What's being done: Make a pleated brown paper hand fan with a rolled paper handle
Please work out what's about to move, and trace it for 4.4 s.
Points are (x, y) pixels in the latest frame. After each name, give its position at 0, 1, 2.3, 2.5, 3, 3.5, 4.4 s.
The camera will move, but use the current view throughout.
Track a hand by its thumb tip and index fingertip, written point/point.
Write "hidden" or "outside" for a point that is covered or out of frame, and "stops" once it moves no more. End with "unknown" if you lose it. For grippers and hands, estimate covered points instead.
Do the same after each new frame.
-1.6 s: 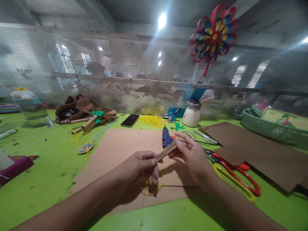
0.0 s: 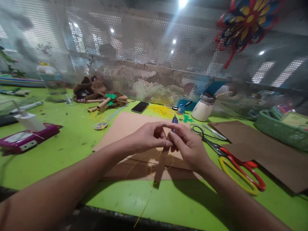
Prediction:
pleated brown paper strip: (162, 163) (183, 136) (165, 134) (172, 141) (165, 137) (167, 141) (166, 140)
yellow string: (153, 164) (172, 155) (188, 139) (194, 143) (194, 140) (193, 143) (186, 154)
left hand: (174, 145)/(177, 132) (149, 127)/(152, 128) (155, 137)/(157, 138) (159, 143)/(163, 144) (167, 144)/(168, 141) (167, 144)/(164, 147) (166, 143)/(166, 146)
right hand: (171, 134)/(165, 127) (180, 140)/(173, 137) (194, 142)/(197, 150) (197, 138)/(203, 150) (201, 138)/(199, 142) (198, 145)/(195, 152) (187, 149)/(187, 155)

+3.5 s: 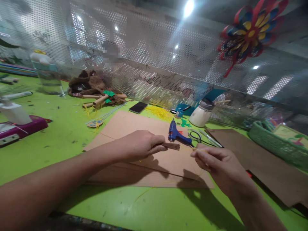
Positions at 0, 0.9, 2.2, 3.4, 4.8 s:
pleated brown paper strip: (165, 145) (164, 144) (168, 156) (167, 147) (165, 150)
yellow string: (192, 150) (184, 160) (189, 165) (185, 167) (226, 155)
left hand: (165, 148)/(162, 151) (164, 148)/(163, 150) (171, 159)/(159, 162) (165, 149)/(161, 149) (167, 156)/(159, 155)
right hand: (198, 153)/(194, 159) (186, 155)/(185, 162) (205, 148)/(207, 163) (200, 148)/(193, 139) unknown

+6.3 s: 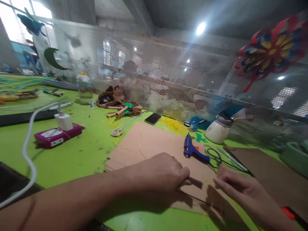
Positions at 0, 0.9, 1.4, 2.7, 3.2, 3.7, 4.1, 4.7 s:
pleated brown paper strip: (188, 180) (190, 187) (190, 170) (213, 171) (213, 171) (214, 168) (225, 162) (223, 161)
yellow string: (210, 187) (210, 203) (218, 200) (171, 165) (168, 170) (175, 177) (182, 163) (190, 161)
left hand: (191, 201)/(179, 185) (183, 196)/(187, 184) (172, 172)/(171, 173) (166, 160)/(160, 163) (167, 153)/(162, 160) (175, 159)/(175, 168) (180, 165)/(183, 172) (189, 167)/(189, 178)
right hand: (215, 180)/(224, 196) (203, 197)/(194, 180) (209, 180)/(205, 186) (210, 171)/(201, 169) (209, 171)/(201, 170) (211, 169)/(202, 167) (220, 163)/(213, 157) (217, 162)/(210, 156)

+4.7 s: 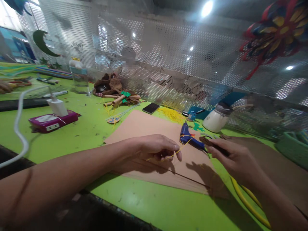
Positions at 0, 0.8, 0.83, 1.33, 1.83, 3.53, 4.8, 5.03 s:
pleated brown paper strip: (215, 146) (215, 147) (215, 147) (215, 146) (219, 144) (201, 148) (193, 136) (188, 140)
yellow string: (183, 146) (177, 138) (177, 138) (180, 139) (180, 137) (162, 141) (142, 137) (144, 132)
left hand: (181, 151)/(181, 161) (174, 143)/(171, 150) (174, 143)/(171, 150) (170, 138)/(172, 144) (172, 139)/(165, 143) unknown
right hand: (209, 147)/(203, 142) (209, 147)/(204, 144) (209, 148)/(204, 144) (210, 147)/(205, 144) (215, 145)/(209, 143) (197, 148)/(193, 151) (190, 141)/(188, 147) (185, 144)/(185, 151)

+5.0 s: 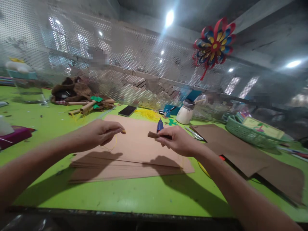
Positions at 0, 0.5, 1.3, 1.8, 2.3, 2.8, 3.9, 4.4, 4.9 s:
pleated brown paper strip: (159, 136) (149, 143) (149, 144) (126, 121) (148, 145) (147, 148) (154, 152) (151, 154) (152, 153)
yellow string: (118, 136) (127, 132) (105, 164) (160, 140) (177, 145) (107, 137) (106, 148) (106, 150) (108, 147)
left hand: (121, 131)/(124, 135) (124, 111)/(136, 114) (144, 144)/(137, 153) (113, 119)/(105, 128) (136, 145)/(135, 148) (138, 149)/(135, 155) (154, 153)/(151, 157) stops
right hand: (157, 140)/(158, 145) (150, 146)/(151, 152) (149, 151)/(150, 153) (186, 150)/(182, 155) unknown

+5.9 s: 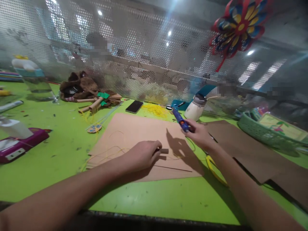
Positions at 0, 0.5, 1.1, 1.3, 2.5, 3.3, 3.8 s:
pleated brown paper strip: (161, 151) (159, 150) (156, 145) (157, 146) (157, 147) stops
blue hot glue gun: (181, 121) (196, 143) (189, 144) (188, 144) stops
left hand: (163, 151)/(160, 155) (158, 150)/(160, 154) (155, 145)/(154, 152) (155, 145)/(154, 154) (155, 146)/(153, 154) (156, 147)/(154, 154) (156, 149)/(154, 155)
right hand: (181, 130)/(178, 123) (201, 149)/(192, 152) (193, 150)/(188, 157) (191, 148)/(188, 158) (190, 150)/(191, 161) (191, 150)/(193, 162) (189, 150)/(191, 160)

